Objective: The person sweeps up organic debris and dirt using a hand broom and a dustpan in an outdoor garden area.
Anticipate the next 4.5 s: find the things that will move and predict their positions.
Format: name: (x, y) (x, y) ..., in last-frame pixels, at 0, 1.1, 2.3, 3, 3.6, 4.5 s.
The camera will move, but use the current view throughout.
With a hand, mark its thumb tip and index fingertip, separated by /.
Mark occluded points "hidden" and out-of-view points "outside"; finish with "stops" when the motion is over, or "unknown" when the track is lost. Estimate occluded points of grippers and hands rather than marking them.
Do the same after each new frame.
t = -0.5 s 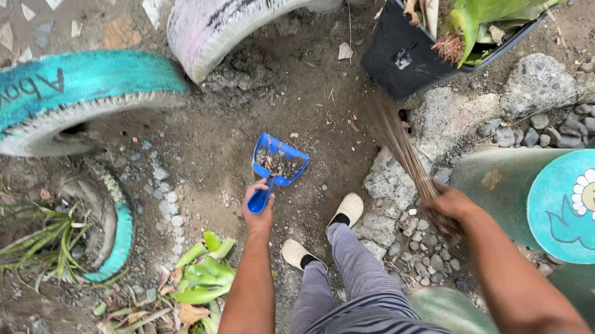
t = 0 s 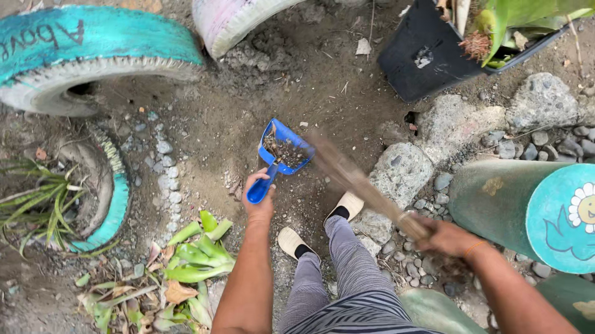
blue plastic dustpan: (282, 154) (237, 202) outside outside hidden (289, 285)
brown stick hand broom: (377, 199) (298, 215) (588, 115) (484, 148) (481, 138) (208, 245)
left hand: (272, 190)/(266, 180) (246, 231)/(235, 224) (484, 142)/(504, 143) (441, 38)/(465, 38) outside (341, 279)/(354, 283)
right hand: (414, 249)/(410, 212) (321, 255)/(326, 225) (494, 233)/(536, 215) (419, 221)/(454, 217) (340, 226)/(386, 234) (171, 214)/(176, 231)

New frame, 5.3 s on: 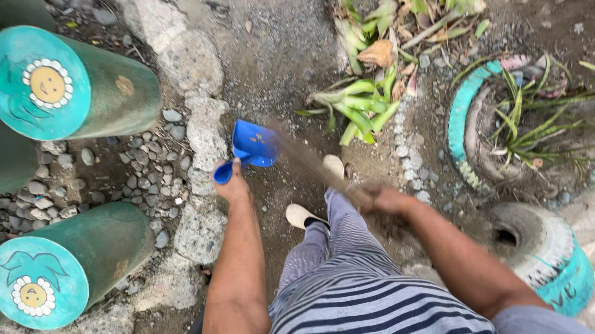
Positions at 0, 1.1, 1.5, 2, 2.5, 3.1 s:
blue plastic dustpan: (251, 148) (309, 141) (316, 132) (319, 115) (318, 118) (320, 133)
brown stick hand broom: (330, 178) (436, 144) (399, 118) (419, 80) (415, 100) (388, 192)
green leafy plant cutting: (361, 107) (381, 89) (378, 98) (376, 92) (376, 92) (371, 111)
dry orange-brown leaf: (377, 54) (371, 73) (363, 69) (356, 65) (263, 93) (267, 113)
left hand: (238, 164)/(224, 165) (305, 156)/(291, 154) (303, 151)/(291, 150) (320, 135)/(307, 137) (316, 140)/(304, 141) (323, 162)/(309, 157)
right hand: (363, 215)/(362, 191) (503, 174)/(473, 141) (422, 145)/(415, 129) (432, 119)/(435, 100) (453, 157)/(455, 132) (407, 220)/(407, 203)

